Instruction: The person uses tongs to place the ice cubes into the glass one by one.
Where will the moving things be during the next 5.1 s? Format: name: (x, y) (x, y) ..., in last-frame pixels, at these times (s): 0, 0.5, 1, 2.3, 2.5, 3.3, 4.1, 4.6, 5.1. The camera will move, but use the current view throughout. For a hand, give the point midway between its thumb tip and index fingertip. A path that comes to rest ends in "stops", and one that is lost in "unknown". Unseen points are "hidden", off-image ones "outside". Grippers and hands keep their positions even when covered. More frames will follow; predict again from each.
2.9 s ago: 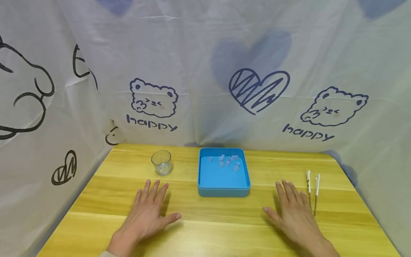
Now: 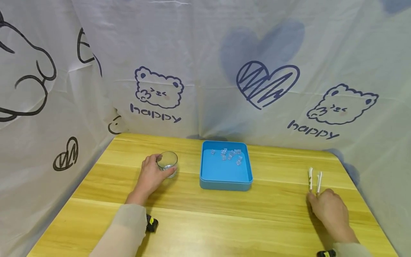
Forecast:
small clear glass: (168, 164) (170, 168) (177, 176) (204, 200) (208, 201) (211, 201) stops
white tongs: (315, 184) (315, 184) (316, 184) (314, 183) (313, 183) (313, 183) (315, 182) (317, 180) (306, 174)
left hand: (169, 160) (171, 164) (178, 172) (204, 194) (207, 195) stops
right hand: (309, 193) (308, 195) (306, 195) (306, 195) (307, 195) (308, 194) (311, 194) (318, 190) (307, 182)

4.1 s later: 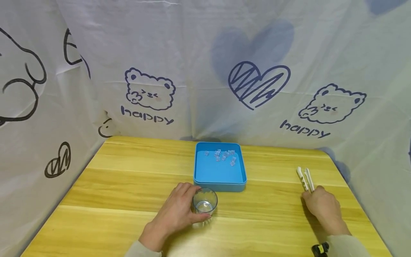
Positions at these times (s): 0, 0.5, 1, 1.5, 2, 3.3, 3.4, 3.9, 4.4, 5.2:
white tongs: (306, 181) (308, 180) (299, 174) (276, 169) (256, 167) (241, 161) (241, 161) (239, 162) stops
right hand: (303, 192) (310, 188) (299, 181) (279, 176) (262, 173) (249, 165) (249, 166) (246, 166) stops

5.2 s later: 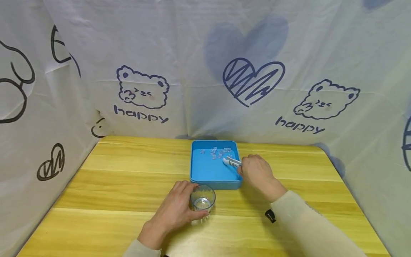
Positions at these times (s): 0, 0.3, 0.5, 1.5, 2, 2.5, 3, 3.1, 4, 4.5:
white tongs: (233, 163) (234, 163) (235, 164) (234, 167) (237, 165) (236, 167) (236, 173) (235, 176) (223, 194) (222, 194)
small clear ice cube: (225, 161) (225, 161) (225, 161) (225, 163) (225, 160) (222, 161) (219, 166) (217, 168) (202, 188) (201, 189)
right hand: (241, 167) (242, 168) (243, 169) (243, 172) (245, 172) (243, 172) (244, 178) (243, 179) (232, 196) (231, 196)

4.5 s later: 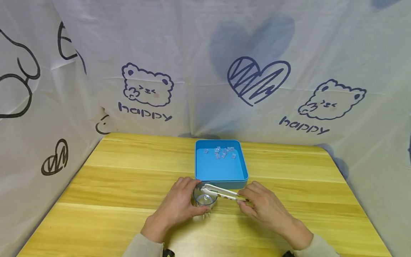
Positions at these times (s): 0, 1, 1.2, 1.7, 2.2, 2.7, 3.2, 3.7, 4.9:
white tongs: (225, 193) (225, 194) (225, 194) (225, 194) (226, 195) (226, 195) (237, 176) (242, 162) (233, 158)
small clear ice cube: (204, 188) (204, 188) (204, 189) (205, 202) stops
right hand: (234, 195) (235, 196) (234, 196) (234, 196) (234, 196) (236, 196) (245, 181) (249, 168) (242, 164)

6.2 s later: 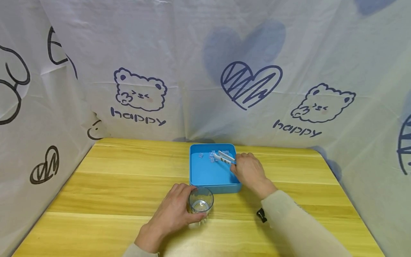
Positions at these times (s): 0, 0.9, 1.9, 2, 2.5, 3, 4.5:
white tongs: (225, 159) (223, 160) (226, 162) (226, 162) (225, 163) (226, 164) (229, 182)
small clear ice cube: (218, 158) (217, 157) (218, 159) (218, 159) (217, 159) (218, 160) (210, 174)
right hand: (234, 164) (231, 166) (233, 167) (233, 167) (234, 169) (234, 170) (239, 186)

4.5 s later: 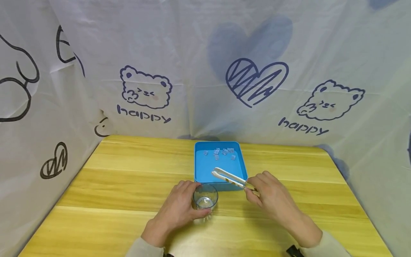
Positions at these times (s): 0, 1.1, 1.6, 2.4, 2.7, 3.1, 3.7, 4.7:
white tongs: (233, 179) (226, 196) (226, 196) (226, 195) (226, 195) (231, 184) (242, 162) (229, 158)
small clear ice cube: (215, 171) (205, 189) (205, 189) (206, 200) hidden hidden hidden hidden
right hand: (243, 184) (236, 198) (235, 197) (236, 198) (236, 198) (241, 188) (250, 170) (237, 166)

